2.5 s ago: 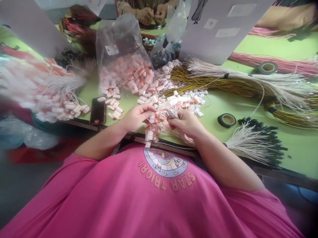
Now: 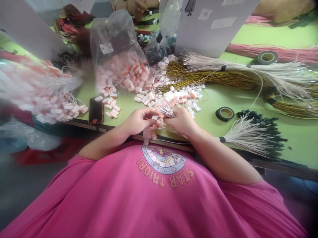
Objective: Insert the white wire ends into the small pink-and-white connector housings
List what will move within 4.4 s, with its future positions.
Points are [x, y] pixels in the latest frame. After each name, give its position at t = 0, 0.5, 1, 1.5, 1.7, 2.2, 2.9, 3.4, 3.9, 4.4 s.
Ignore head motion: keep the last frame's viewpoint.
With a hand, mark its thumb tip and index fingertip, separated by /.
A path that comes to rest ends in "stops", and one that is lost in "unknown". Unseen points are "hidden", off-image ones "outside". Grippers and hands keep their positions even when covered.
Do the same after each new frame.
pink-and-white connector housing: hidden hidden hidden [122, 97] [148, 120] [154, 116] [159, 117] hidden hidden hidden
pink-and-white connector housing: hidden hidden hidden hidden hidden hidden hidden hidden [126, 102] [155, 113]
left hand: [157, 121]/[159, 116] [162, 124]/[163, 118] [109, 99]/[108, 98] [122, 101]/[122, 98] [147, 117]/[147, 117] [157, 120]/[156, 114] [162, 120]/[161, 115] [130, 110]/[131, 107] [127, 103]/[129, 102] [159, 115]/[160, 110]
right hand: [166, 120]/[168, 122] [163, 121]/[161, 122] [164, 117]/[168, 121] [164, 118]/[165, 123] [166, 120]/[169, 122] [164, 116]/[163, 119] [163, 115]/[165, 120] [162, 115]/[163, 117] [164, 114]/[166, 118] [163, 116]/[168, 121]

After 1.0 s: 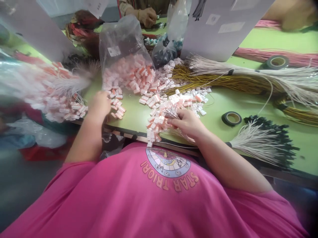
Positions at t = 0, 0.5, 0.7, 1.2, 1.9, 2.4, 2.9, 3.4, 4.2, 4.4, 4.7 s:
pink-and-white connector housing: hidden [128, 99] [153, 122] [159, 118] [164, 120] hidden hidden hidden hidden hidden hidden
pink-and-white connector housing: hidden hidden hidden hidden hidden hidden [131, 104] [161, 115] [159, 117] [159, 118] [163, 120]
left hand: [115, 100]/[114, 99] [128, 103]/[128, 99] [152, 120]/[152, 119] [162, 123]/[162, 117] [167, 123]/[167, 117] [135, 112]/[136, 108] [133, 105]/[135, 104] [165, 118]/[165, 113] [161, 121]/[162, 116] [161, 121]/[163, 116] [165, 124]/[167, 119]
right hand: [169, 120]/[173, 124] [169, 121]/[170, 126] [171, 122]/[175, 125] [170, 119]/[168, 122] [169, 118]/[170, 123] [168, 118]/[169, 120] [169, 117]/[171, 121] [169, 119]/[173, 124] [169, 120]/[170, 123] [169, 120]/[169, 124] [167, 121]/[166, 124]

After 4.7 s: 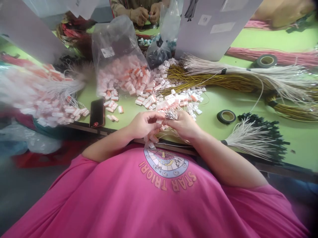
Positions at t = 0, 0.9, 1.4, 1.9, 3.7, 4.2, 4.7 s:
pink-and-white connector housing: hidden [126, 107] [157, 121] [157, 118] [157, 121] hidden hidden
left hand: [161, 125]/[163, 119] [127, 108]/[130, 107] [159, 118]/[161, 116] [160, 122]/[160, 116] [159, 124]/[163, 120] [116, 96]/[114, 104] [153, 119]/[154, 114]
right hand: [163, 121]/[162, 125] [169, 121]/[169, 124] [170, 121]/[171, 125] [168, 122]/[172, 125] [165, 122]/[163, 124] [166, 123]/[169, 125] [167, 121]/[168, 125]

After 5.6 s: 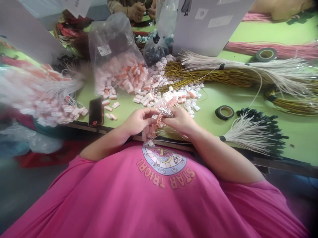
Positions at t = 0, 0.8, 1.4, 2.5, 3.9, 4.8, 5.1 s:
pink-and-white connector housing: [116, 105] [116, 105] [116, 105] [118, 102] [156, 118] hidden hidden
left hand: [159, 120]/[159, 115] [157, 120]/[159, 115] [159, 120]/[159, 116] [123, 101]/[121, 103] [157, 122]/[160, 117] [118, 97]/[114, 96] [118, 98]/[120, 92]
right hand: [163, 121]/[163, 123] [164, 118]/[167, 121] [162, 117]/[166, 122] [162, 118]/[165, 122] [162, 118]/[163, 122] [163, 117]/[165, 121] [165, 118]/[169, 121]

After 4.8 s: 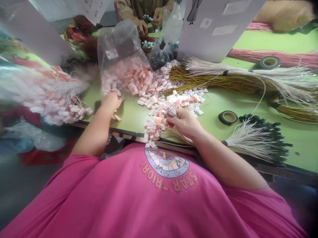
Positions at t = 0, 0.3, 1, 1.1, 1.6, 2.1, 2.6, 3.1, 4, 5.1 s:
pink-and-white connector housing: [119, 95] [120, 96] [160, 117] [161, 116] [163, 119] [163, 119] hidden hidden hidden hidden
pink-and-white connector housing: hidden hidden hidden hidden hidden hidden hidden hidden [136, 103] [159, 118]
left hand: [123, 99]/[119, 97] [123, 100]/[125, 94] [166, 119]/[162, 114] [168, 119]/[164, 114] [169, 121]/[166, 117] [166, 122]/[167, 120] [126, 104]/[130, 100] [116, 102]/[115, 100] [139, 107]/[140, 104] [162, 122]/[165, 116]

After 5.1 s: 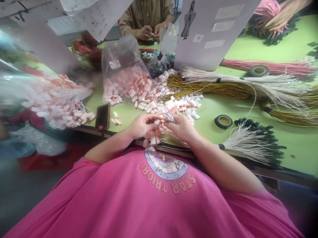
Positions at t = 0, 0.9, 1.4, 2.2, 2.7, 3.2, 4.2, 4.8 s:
pink-and-white connector housing: hidden hidden [140, 105] [157, 119] [158, 120] [160, 121] hidden hidden
pink-and-white connector housing: [116, 114] [116, 114] [116, 114] [116, 114] [116, 114] [116, 114] hidden [157, 120]
left hand: [160, 126]/[163, 120] [160, 127]/[164, 123] [140, 107]/[140, 101] [160, 124]/[159, 119] [161, 124]/[161, 119] [163, 124]/[164, 119] [122, 112]/[118, 113] [161, 124]/[161, 119]

